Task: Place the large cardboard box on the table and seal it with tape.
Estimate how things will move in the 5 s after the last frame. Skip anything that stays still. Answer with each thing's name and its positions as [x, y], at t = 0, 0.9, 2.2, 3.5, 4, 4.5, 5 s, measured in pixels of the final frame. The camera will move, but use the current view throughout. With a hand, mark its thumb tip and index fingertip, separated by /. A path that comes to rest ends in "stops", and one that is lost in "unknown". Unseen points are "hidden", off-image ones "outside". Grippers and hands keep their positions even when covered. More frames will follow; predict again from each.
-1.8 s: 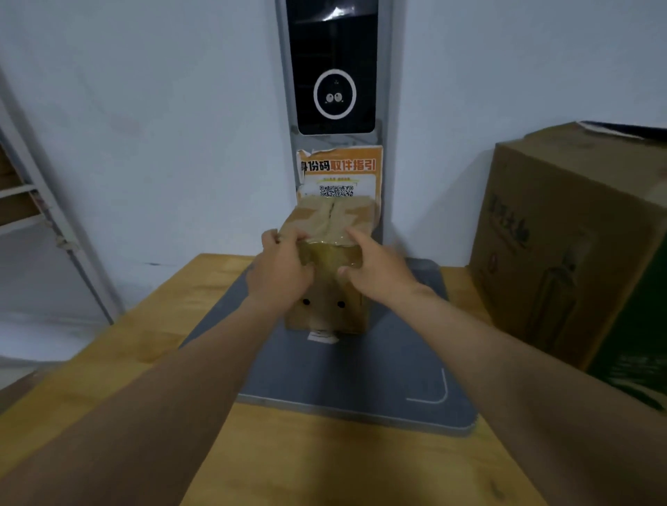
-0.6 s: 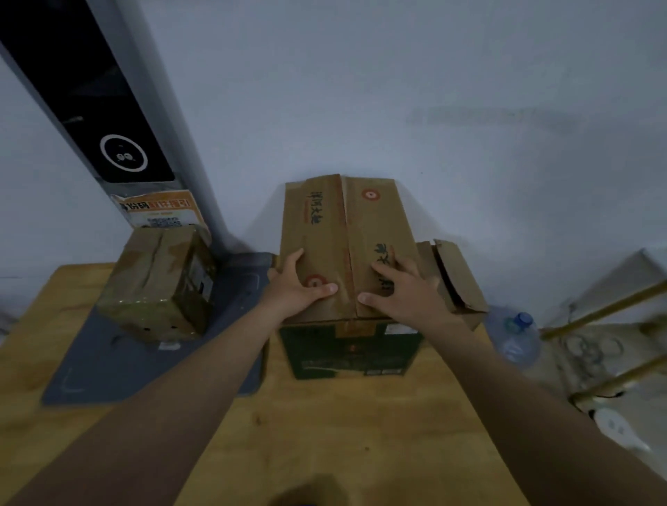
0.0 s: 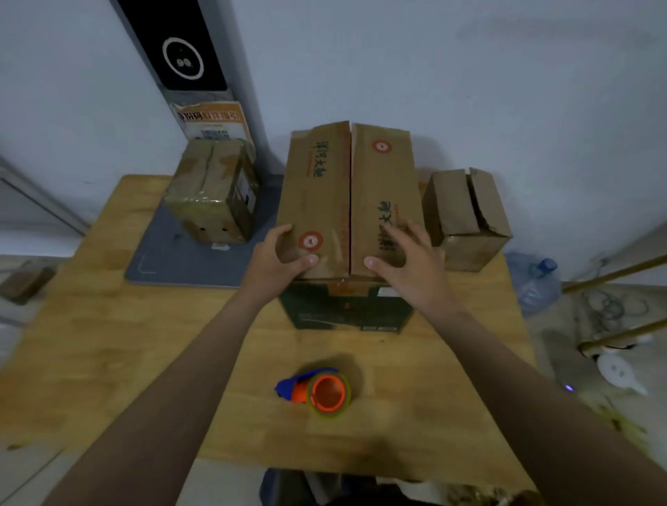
large printed cardboard box: [347, 224] [364, 234] [343, 232] [382, 314] [354, 360] [352, 353] [379, 328]
blue and orange tape dispenser: [318, 390] [313, 389] [359, 167] [435, 257] [340, 309] [364, 307] [459, 284]
left hand: [319, 255]/[291, 226] [277, 391]/[280, 369] [325, 166]/[317, 146] [321, 244]/[309, 218] [280, 385]/[263, 310] [346, 441]/[375, 352] [390, 380]/[385, 285]
right hand: [367, 258]/[387, 226] [333, 395]/[339, 373] [374, 200]/[401, 181] [459, 268]/[465, 244] [369, 286]/[369, 256] [391, 281]/[398, 243] [480, 282]/[486, 251]

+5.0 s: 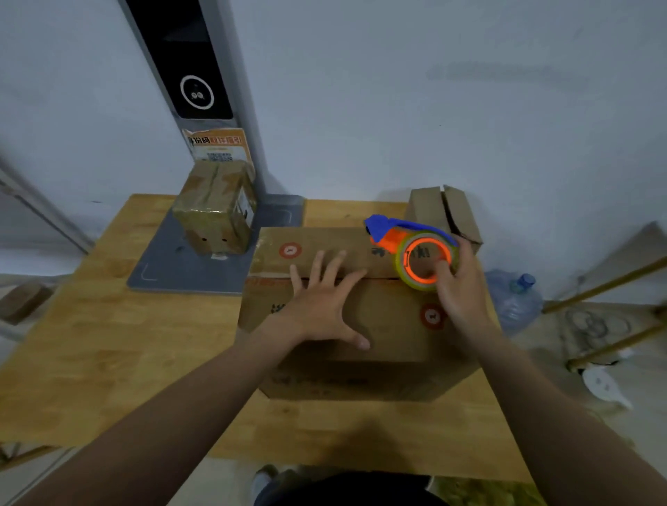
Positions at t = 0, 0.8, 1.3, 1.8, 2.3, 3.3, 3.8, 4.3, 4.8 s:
large printed cardboard box: [360, 311] [245, 314] stops
blue and orange tape dispenser: [415, 250] [287, 261] [246, 237] [232, 260] [240, 257] [246, 253] [243, 255] [202, 253] [196, 253]
left hand: [367, 347]/[364, 269] [243, 300]/[245, 269] [170, 240]/[199, 253] [161, 230]/[180, 245] [171, 246]/[182, 248] [174, 244]/[176, 253] [166, 240]/[178, 261] [142, 254]/[152, 266] [134, 251]/[142, 265]
right hand: [440, 262]/[445, 238] [308, 257]/[317, 245] [266, 239]/[268, 213] [262, 274]/[253, 236] [260, 267]/[261, 237] [267, 266]/[268, 236] [262, 264]/[264, 237] [233, 263]/[230, 217] [230, 262]/[221, 225]

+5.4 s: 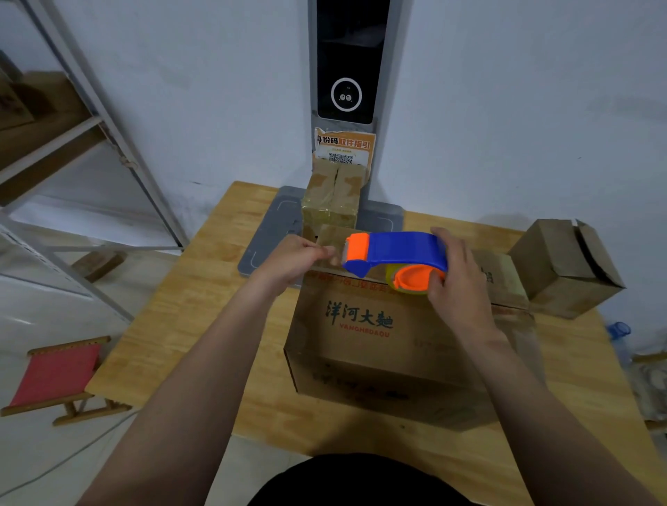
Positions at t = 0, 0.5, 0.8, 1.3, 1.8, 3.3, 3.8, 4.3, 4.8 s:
blue and orange tape dispenser: [399, 260] [419, 276] [408, 278] [398, 274] [386, 271] [389, 273] [388, 274] [387, 272] [395, 272]
left hand: [336, 246]/[334, 261] [282, 252]/[283, 272] [276, 259]/[278, 278] [267, 250]/[271, 267] [265, 249]/[262, 269] [289, 303]/[288, 321] [310, 260]/[312, 278] [311, 263]/[312, 285] [309, 261]/[308, 284]
right hand: [436, 273]/[437, 232] [454, 295]/[462, 254] [437, 293]/[450, 256] [427, 288]/[437, 255] [417, 286]/[425, 251] [420, 288]/[431, 259] [419, 288]/[428, 259] [417, 287]/[427, 257] [430, 285]/[435, 251]

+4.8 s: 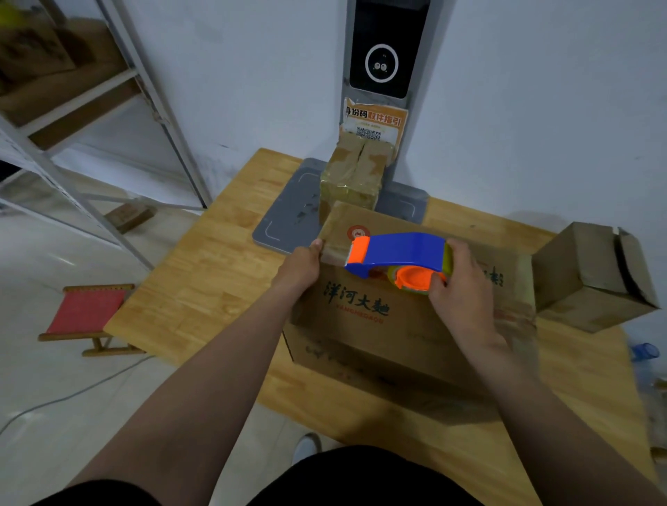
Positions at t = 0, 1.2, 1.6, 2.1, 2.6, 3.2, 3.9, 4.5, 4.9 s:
large printed cardboard box: [409, 310] [428, 317] [429, 319] [425, 322] [422, 322] [423, 321] [394, 318] [383, 316] [383, 314]
blue and orange tape dispenser: [401, 259] [437, 271] [440, 270] [482, 280] [480, 282] [481, 283] [450, 281] [440, 278] [472, 286]
left hand: [316, 236]/[314, 259] [373, 288]/[365, 253] [372, 283]/[365, 252] [374, 284]/[364, 252] [421, 296]/[415, 259] [416, 295]/[412, 260] [359, 276]/[347, 246] [387, 300]/[389, 266] [387, 299]/[388, 264]
right hand: [435, 276]/[446, 242] [471, 290]/[488, 256] [475, 284]/[486, 252] [521, 303]/[537, 268] [513, 297]/[532, 265] [518, 302]/[533, 269] [487, 298]/[505, 267] [472, 292]/[490, 261] [509, 298]/[525, 271]

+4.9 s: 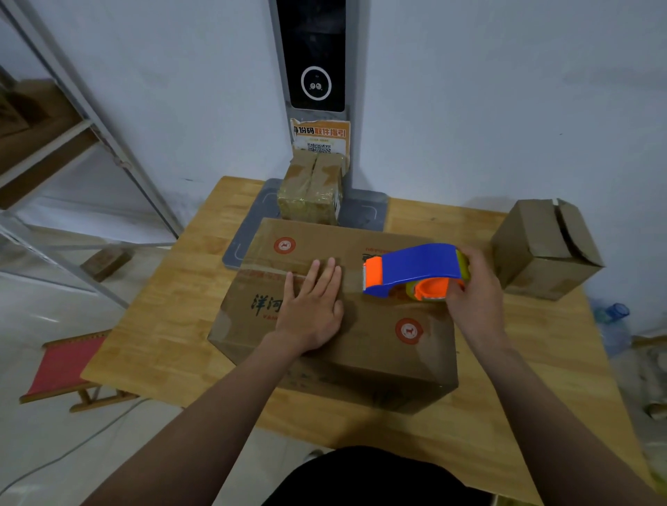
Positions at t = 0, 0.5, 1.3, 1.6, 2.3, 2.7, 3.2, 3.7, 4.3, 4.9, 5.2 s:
large printed cardboard box: [339, 311] [340, 312] [340, 308] [340, 308] [282, 308] [276, 309] [277, 303] [278, 305] [282, 304] [285, 307] [286, 311]
blue and orange tape dispenser: [416, 271] [419, 272] [463, 282] [463, 283] [397, 281] [400, 277] [429, 288] [436, 291] [464, 300] stops
left hand: [340, 297]/[338, 264] [365, 299]/[364, 265] [383, 301]/[375, 266] [404, 311]/[396, 276] [339, 301]/[334, 271] [342, 299]/[340, 269] [357, 302]/[348, 270] [391, 317]/[357, 274] [388, 315]/[382, 275] stops
right hand: [449, 277]/[458, 249] [449, 275]/[457, 249] [490, 287]/[500, 261] [491, 289]/[500, 262] [421, 287]/[427, 261] [426, 282]/[431, 257] [461, 300]/[463, 278] [465, 298]/[467, 278] [493, 318]/[499, 275] stops

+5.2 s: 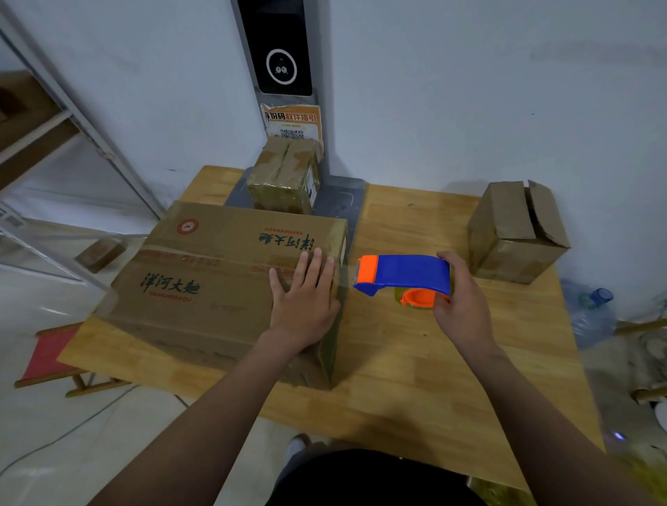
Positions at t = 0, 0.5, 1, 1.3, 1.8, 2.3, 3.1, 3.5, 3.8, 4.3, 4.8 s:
large printed cardboard box: [229, 290] [233, 291] [233, 290] [234, 291] [237, 286] [242, 283] [224, 284] [220, 282] [222, 282] [230, 283] [235, 284]
blue and orange tape dispenser: [405, 279] [407, 279] [411, 286] [394, 286] [413, 334] [397, 358] [362, 354] stops
left hand: [333, 293]/[328, 254] [334, 293]/[329, 255] [334, 294]/[343, 261] [342, 295]/[359, 269] [344, 293]/[358, 256] [346, 294]/[333, 259] [234, 271]/[238, 252] [213, 274]/[228, 253] [188, 269]/[191, 245] [197, 259]/[165, 236] [198, 249]/[166, 225]
right hand: [437, 296]/[439, 256] [437, 295]/[438, 255] [441, 299]/[434, 260] [426, 291]/[411, 255] [444, 326]/[436, 313] [420, 352]/[413, 341] [319, 256]/[326, 246] [226, 273]/[239, 256] [264, 278]/[295, 261] [307, 268]/[333, 262] [313, 265]/[343, 257]

